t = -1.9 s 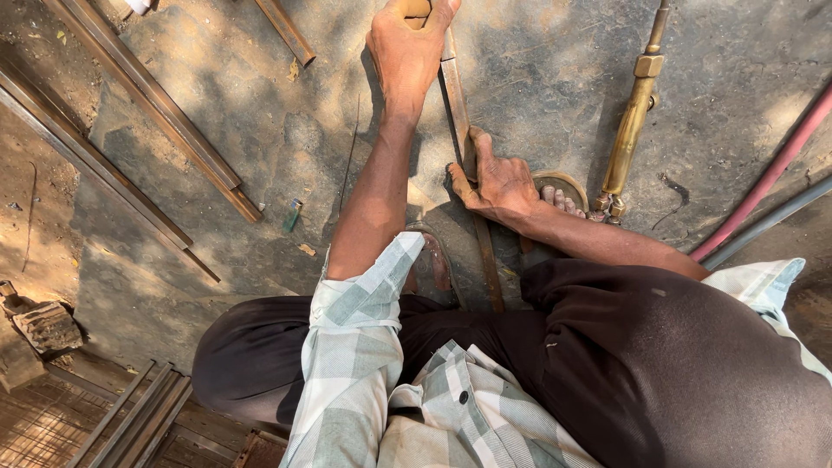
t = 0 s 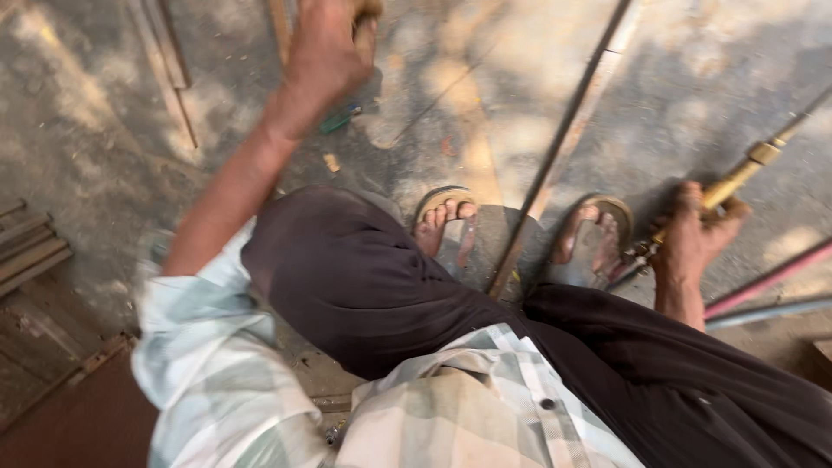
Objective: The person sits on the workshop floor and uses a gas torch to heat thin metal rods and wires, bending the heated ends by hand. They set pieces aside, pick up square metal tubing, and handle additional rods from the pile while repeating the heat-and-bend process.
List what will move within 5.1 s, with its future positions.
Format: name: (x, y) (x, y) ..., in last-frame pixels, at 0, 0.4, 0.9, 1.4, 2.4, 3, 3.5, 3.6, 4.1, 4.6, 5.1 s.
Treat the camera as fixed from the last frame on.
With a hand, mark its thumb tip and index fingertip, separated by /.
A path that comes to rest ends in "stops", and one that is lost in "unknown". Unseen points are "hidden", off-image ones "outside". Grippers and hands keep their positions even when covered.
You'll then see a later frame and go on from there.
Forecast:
brass gas torch: (744, 169) (786, 212) (640, 182) (578, 177) (646, 213) (649, 186) (632, 184) stops
green lighter: (338, 120) (353, 111) (392, 108) (442, 86) (325, 109) stops
thin filler wire: (435, 100) (435, 100) (435, 100) (435, 100) (461, 75) (325, 28) (491, 75) (498, 68) (508, 67) stops
left hand: (371, 15)/(373, 8) (349, 141)/(351, 117) (407, 103)/(404, 85) (454, 85)/(455, 59) (417, 116)/(414, 106) outside (509, 63)/(515, 52) (488, 67)/(485, 55) (513, 71)/(509, 59) stops
right hand: (689, 188)/(713, 196) (733, 249)/(728, 248) (605, 224)/(626, 218) (567, 220)/(607, 222) (623, 228)/(607, 230) (617, 210)/(603, 223) (604, 212)/(595, 224) (602, 211)/(595, 225) (615, 206)/(603, 214) (610, 208)/(604, 217) (609, 208)/(604, 221)

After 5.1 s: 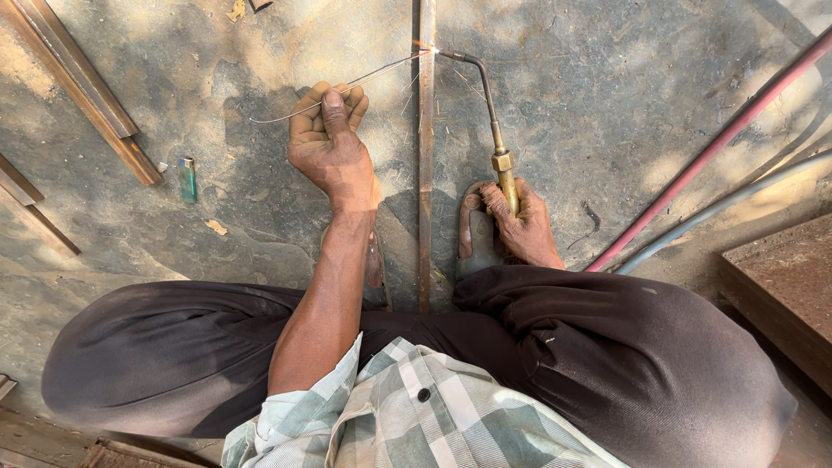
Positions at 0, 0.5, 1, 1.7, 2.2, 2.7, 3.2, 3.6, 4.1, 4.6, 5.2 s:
brass gas torch: (502, 164) (503, 164) (504, 161) (501, 158) (502, 157) (502, 155) (502, 155) (502, 154) (501, 153) (533, 140) (781, 74)
long square metal tube: (426, 100) (426, 100) (426, 100) (426, 100) (426, 100) (426, 100) (426, 100) (426, 100) (426, 100) (426, 100) outside
left hand: (333, 96)/(329, 87) (337, 95)/(334, 84) (338, 89)/(335, 79) (335, 85)/(332, 75) (336, 85)/(331, 76) (335, 85)/(331, 75) (336, 85)/(330, 74) (337, 82)/(331, 70) (337, 81)/(331, 70) (325, 84)/(316, 73) (431, 102)/(413, 99)
right hand: (488, 191)/(492, 202) (488, 190)/(492, 199) (488, 188)/(494, 200) (487, 184)/(494, 197) (488, 184)/(496, 197) (487, 184)/(496, 196) (486, 184)/(496, 197) (488, 181)/(495, 194) (486, 181)/(494, 193) (514, 173)/(517, 178) (700, 125)/(695, 123)

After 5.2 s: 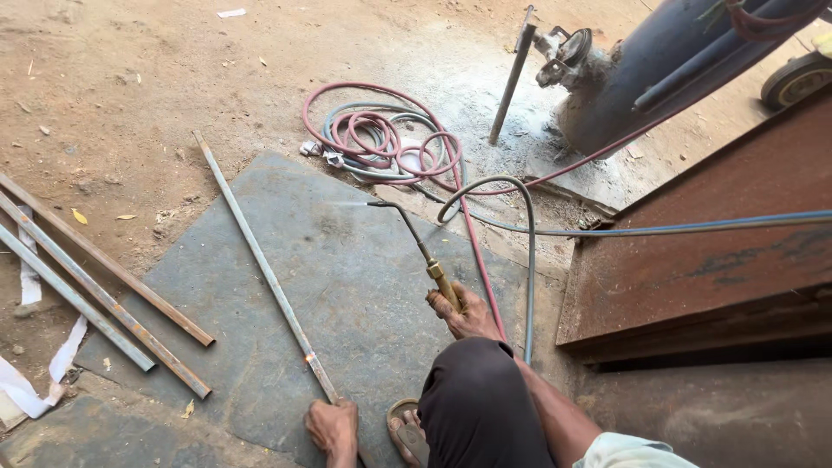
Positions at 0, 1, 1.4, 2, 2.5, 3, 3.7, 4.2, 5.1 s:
brass gas torch: (437, 272) (459, 282) (454, 289) (432, 354) (412, 378) stops
thin filler wire: hidden (346, 378) (355, 378) (347, 383) (300, 397) (282, 392) stops
long square metal tube: (279, 296) (309, 363) (322, 358) (329, 367) (336, 377) stops
left hand: (340, 399)/(328, 407) (356, 404)/(329, 406) (368, 395)/(343, 400) (360, 394)/(346, 405) (309, 386)/(308, 387) (286, 388)/(277, 384) (284, 398)/(277, 391) stops
right hand: (430, 299)/(438, 301) (451, 306)/(460, 308) (445, 312)/(454, 313) (434, 377)/(437, 384) (415, 397)/(421, 405) stops

